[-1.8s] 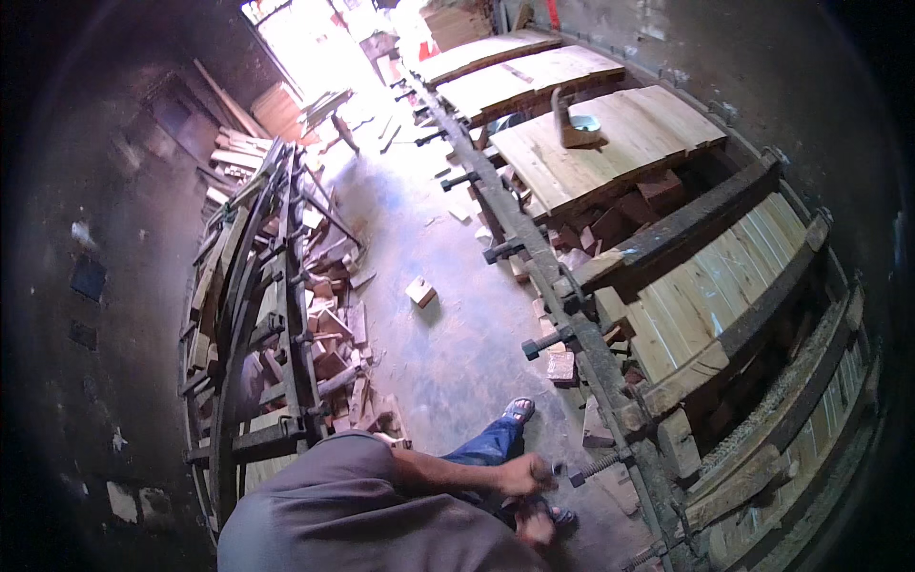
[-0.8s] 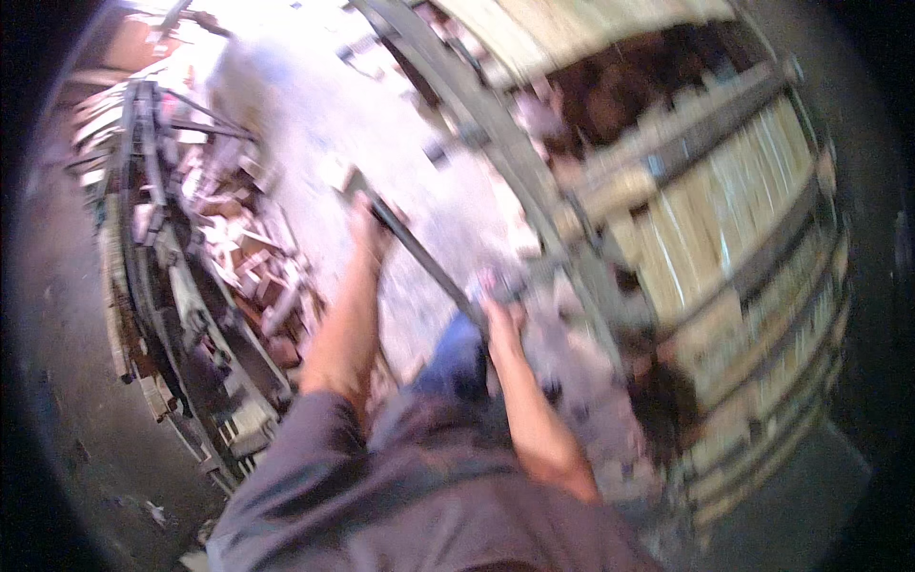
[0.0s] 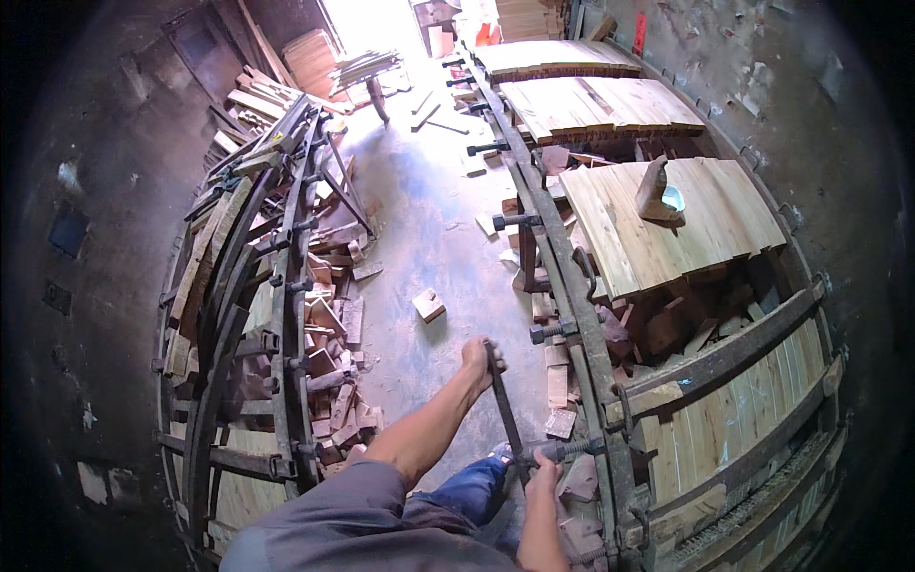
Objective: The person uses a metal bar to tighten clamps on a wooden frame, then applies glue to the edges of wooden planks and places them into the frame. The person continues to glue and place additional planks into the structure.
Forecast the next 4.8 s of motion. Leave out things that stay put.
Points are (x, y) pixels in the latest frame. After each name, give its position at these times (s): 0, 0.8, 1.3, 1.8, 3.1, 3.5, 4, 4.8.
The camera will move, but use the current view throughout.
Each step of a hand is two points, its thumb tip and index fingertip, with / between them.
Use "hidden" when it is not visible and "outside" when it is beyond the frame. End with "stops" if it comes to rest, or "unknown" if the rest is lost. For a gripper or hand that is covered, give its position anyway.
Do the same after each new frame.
metal T-handle socket wrench: (506, 412) (521, 401) (551, 446) (553, 437) (473, 475) (487, 507) (486, 501) (532, 550)
left hand: (487, 337)/(493, 345) (507, 333)/(522, 341) (490, 329)/(498, 336) (504, 366)/(519, 377) (524, 506)/(500, 506) (533, 527)/(518, 533) (525, 456)/(520, 475) (525, 479)/(514, 499)
right hand: (539, 450)/(544, 450) (531, 416)/(547, 398) (487, 324)/(489, 334) (498, 365)/(494, 354) (515, 514)/(507, 513) (536, 558)/(531, 554) (541, 554)/(539, 555) (488, 508)/(489, 512)

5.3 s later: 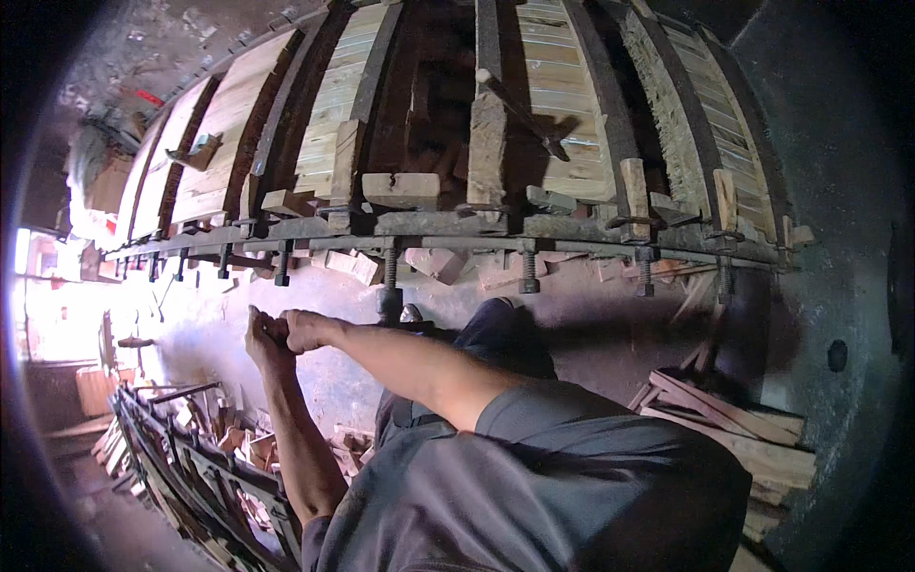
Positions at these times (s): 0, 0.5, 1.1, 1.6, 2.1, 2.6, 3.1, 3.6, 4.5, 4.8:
metal T-handle socket wrench: (390, 312) (377, 337) (412, 335) (427, 340) stops
wooden-handled hatchet: (526, 117) (526, 117) (537, 91) outside outside (366, 60) outside outside (364, 9) (378, 4)
left hand: (250, 306)/(260, 333) (333, 344)/(333, 327) (310, 378)/(322, 327) (231, 321)/(234, 309) (210, 283)/(211, 275) (281, 137)/(269, 126) (295, 133)/(278, 123) stops
right hand: (289, 344)/(287, 342) (375, 289)/(361, 289) (540, 87)/(532, 82) (420, 23)/(451, 26) (315, 33)/(357, 21) (350, 99)/(368, 83) (354, 7)/outside (366, 3)/outside (365, 20)/(378, 9) (376, 22)/(387, 13)

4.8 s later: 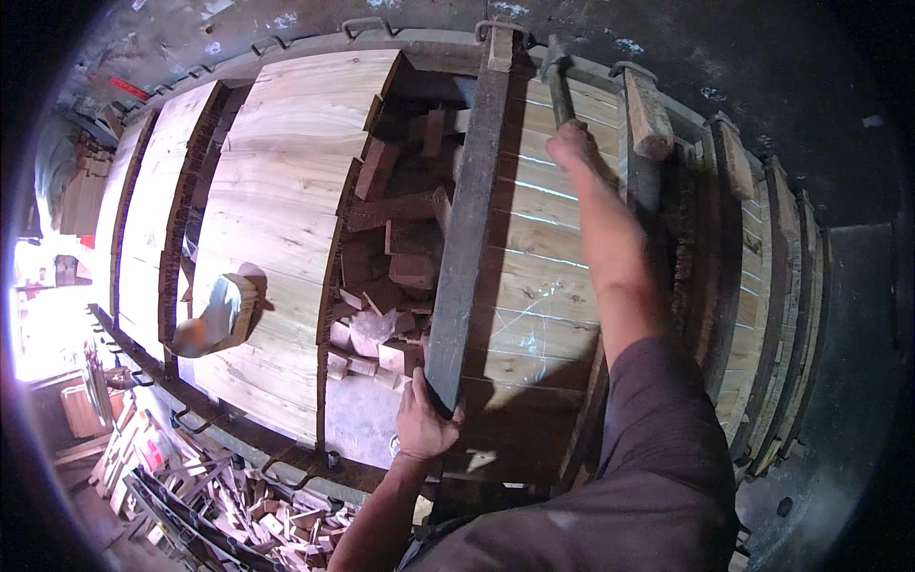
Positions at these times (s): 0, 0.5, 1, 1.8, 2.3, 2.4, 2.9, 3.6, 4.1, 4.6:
metal T-handle socket wrench: (561, 537) (561, 537) (561, 537) (561, 537) (561, 537) (561, 537) (555, 527) (533, 536) (532, 534) (590, 541)
wooden-handled hatchet: (559, 92) (555, 227) (556, 288) (521, 454) (480, 475) stops
left hand: (460, 406)/(416, 371) (458, 399)/(415, 361) (457, 396)/(412, 361) (391, 455)/(375, 426) outside outside outside outside (602, 562)/(600, 555) outside
right hand: (560, 139)/(575, 124) (550, 291)/(567, 275) (540, 362)/(567, 341) (494, 501)/(512, 492) (466, 542)/(471, 535) (498, 558)/(506, 551) outside outside (636, 550)/(640, 545) (633, 562)/(623, 557)

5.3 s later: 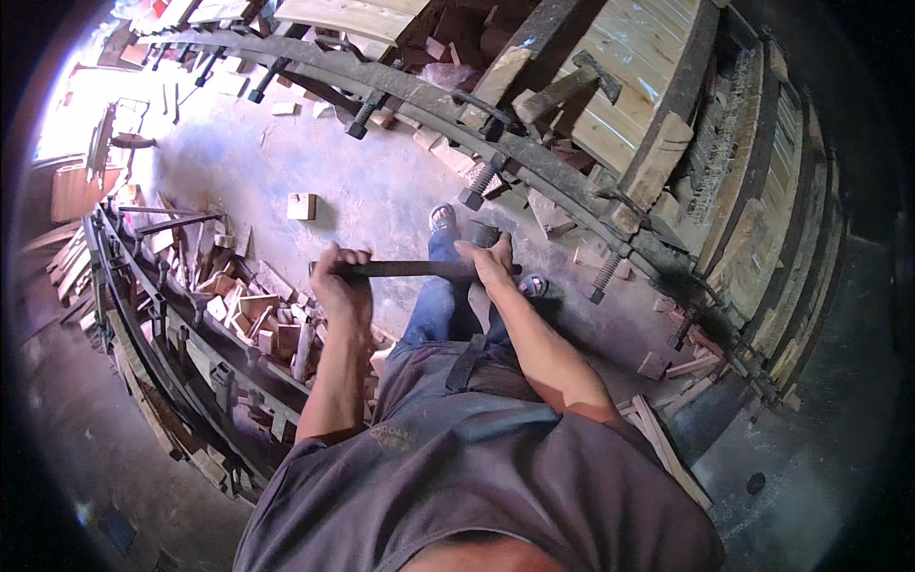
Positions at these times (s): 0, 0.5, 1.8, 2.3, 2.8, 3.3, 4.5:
metal T-handle socket wrench: (415, 269) (408, 228) (420, 226) (417, 213) (386, 216) (406, 230) (462, 239)
left hand: (328, 244)/(337, 259) (345, 190)/(360, 196) (316, 169)/(317, 175) (293, 156)/(306, 171) (331, 193)/(354, 185) (343, 193)/(366, 193) (454, 230)/(460, 250)
right hand: (458, 245)/(494, 231) (447, 220)/(489, 229) (498, 282)/(505, 264) (537, 310)/(538, 289) (393, 225)/(386, 193) (335, 225)/(350, 220) (479, 209)/(473, 213)

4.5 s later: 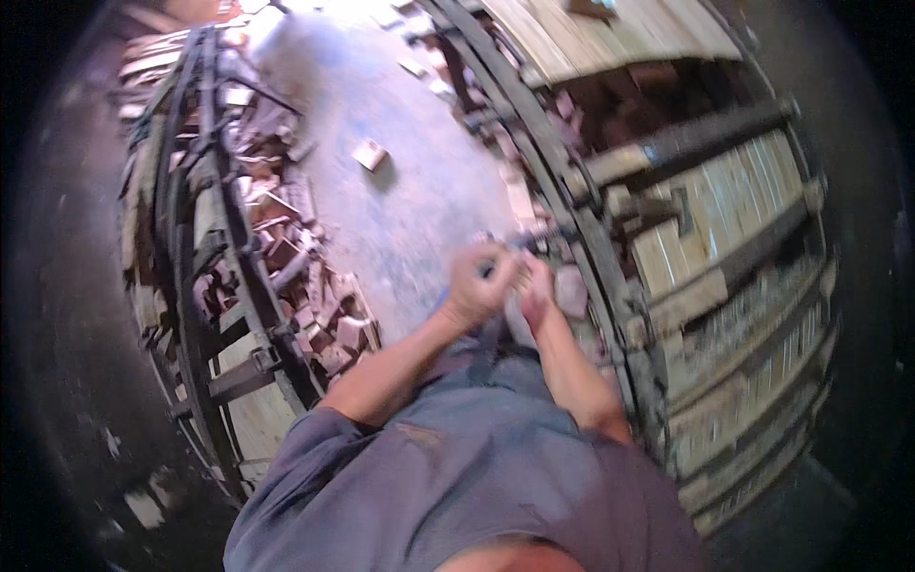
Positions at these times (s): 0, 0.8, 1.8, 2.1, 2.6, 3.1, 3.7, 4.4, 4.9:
metal T-handle socket wrench: (500, 267) (448, 245) (462, 208) (461, 187) (500, 242) (503, 253) (479, 283) (491, 348) (510, 345)
left hand: (514, 254)/(506, 272) (386, 164)/(391, 178) (432, 121)/(425, 141) (426, 118)/(428, 141) (419, 112)/(418, 133) (443, 172)/(440, 205) (469, 197)/(455, 224) (450, 262)/(454, 272) (483, 270)/(480, 295)
right hand: (523, 254)/(515, 254) (498, 252)/(501, 260) (513, 248)/(515, 252) (465, 221)/(481, 196) (425, 184)/(424, 176) (437, 239)/(435, 214) (504, 304)/(502, 298) (537, 375)/(546, 374) (550, 362)/(572, 349)

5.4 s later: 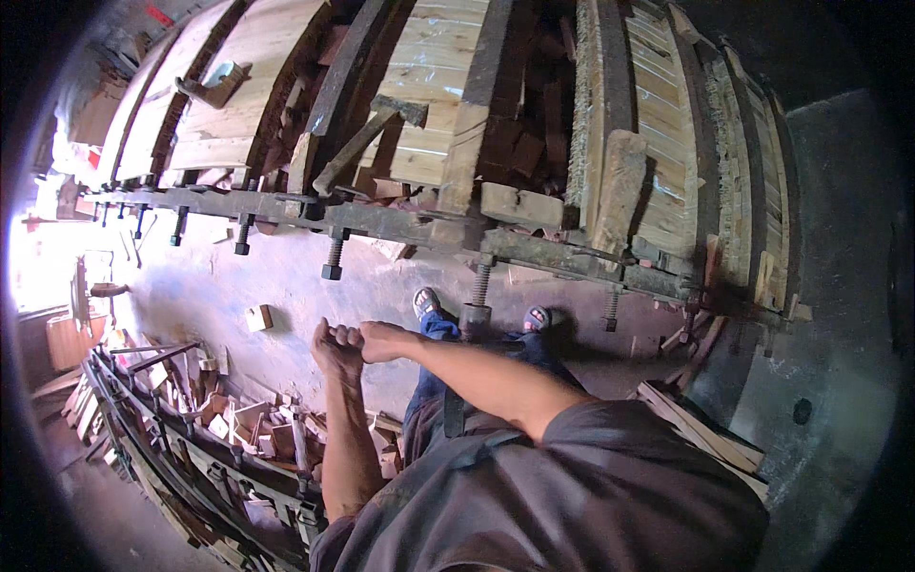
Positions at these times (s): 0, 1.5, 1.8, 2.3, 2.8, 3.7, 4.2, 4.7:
metal T-handle socket wrench: (469, 329) (405, 368) (405, 349) (402, 346) (471, 328) (471, 336) (377, 382) (492, 341)
left hand: (319, 320)/(329, 335) (320, 338)/(328, 362) (317, 322)/(324, 330) (315, 322)/(325, 336) (326, 321)/(333, 332) (342, 350)/(365, 358) (331, 356)/(354, 358) (373, 372)/(391, 354)
right hand: (369, 350)/(367, 347) (467, 349)/(463, 342) (461, 333)/(467, 330) (470, 320)/(481, 301) (371, 347)/(369, 343) (375, 375)/(359, 353) (338, 374)/(355, 371) (369, 377)/(369, 376)

